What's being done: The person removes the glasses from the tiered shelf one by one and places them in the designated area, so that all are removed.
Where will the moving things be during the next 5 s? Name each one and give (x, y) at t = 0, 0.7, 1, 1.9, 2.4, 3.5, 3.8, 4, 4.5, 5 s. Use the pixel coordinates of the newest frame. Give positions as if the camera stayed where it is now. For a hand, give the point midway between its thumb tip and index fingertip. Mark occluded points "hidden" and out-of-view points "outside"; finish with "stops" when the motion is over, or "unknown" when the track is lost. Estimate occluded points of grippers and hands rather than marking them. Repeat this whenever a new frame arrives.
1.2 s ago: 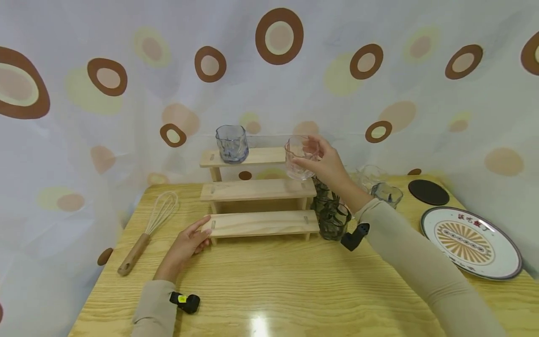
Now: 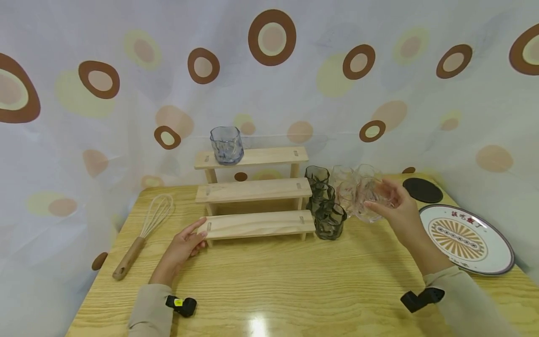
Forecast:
pink textured glass: (371, 200) (366, 219) (364, 221) (359, 220) stops
right hand: (375, 187) (371, 207) (368, 210) (363, 210) (363, 212) (372, 190) (347, 172) (327, 162) (280, 148) (249, 138)

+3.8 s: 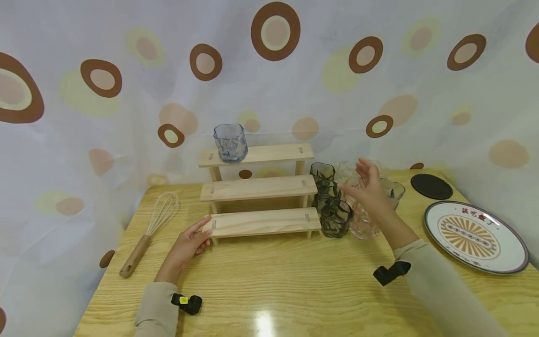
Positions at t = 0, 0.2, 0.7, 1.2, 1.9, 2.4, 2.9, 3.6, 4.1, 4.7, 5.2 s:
blue textured glass: (231, 143) (231, 143) (231, 143) (231, 143) (231, 143) (231, 143) (238, 145) (291, 147) (360, 170) (414, 200) (413, 215)
right hand: (354, 170) (332, 159) (284, 145) (253, 135) (238, 133) (237, 133) (243, 135) (299, 138) (368, 159) (418, 190) (419, 206)

